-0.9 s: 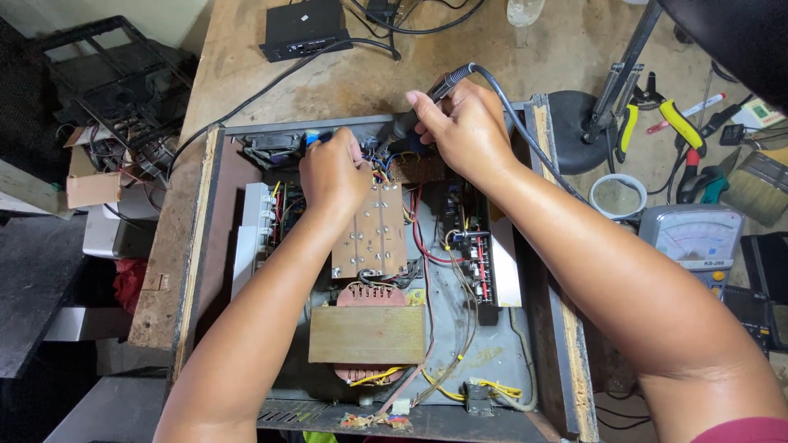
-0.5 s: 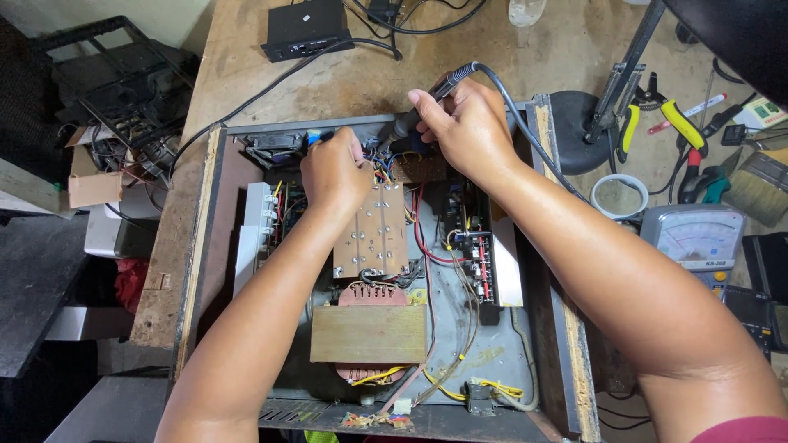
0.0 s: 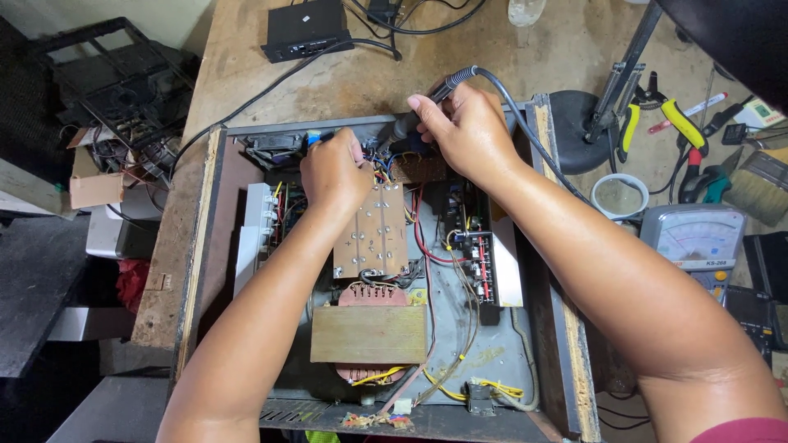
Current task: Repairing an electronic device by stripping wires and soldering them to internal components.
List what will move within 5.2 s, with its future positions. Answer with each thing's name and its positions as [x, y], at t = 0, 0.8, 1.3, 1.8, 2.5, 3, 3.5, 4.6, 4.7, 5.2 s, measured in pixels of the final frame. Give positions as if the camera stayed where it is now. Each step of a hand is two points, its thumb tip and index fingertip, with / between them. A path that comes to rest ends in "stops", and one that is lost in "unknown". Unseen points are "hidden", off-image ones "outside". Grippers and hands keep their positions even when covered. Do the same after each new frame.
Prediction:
black and gray soldering iron: [416, 114] [416, 116] [421, 116] [418, 117] [419, 117] [462, 91] [478, 68] [485, 60] stops
right hand: [411, 99]/[435, 124] [414, 98]/[427, 131] [419, 98]/[433, 124] [416, 100]/[424, 127] [417, 99]/[425, 118] [479, 64]/[479, 87] [501, 47]/[495, 64] [506, 43]/[499, 55] stops

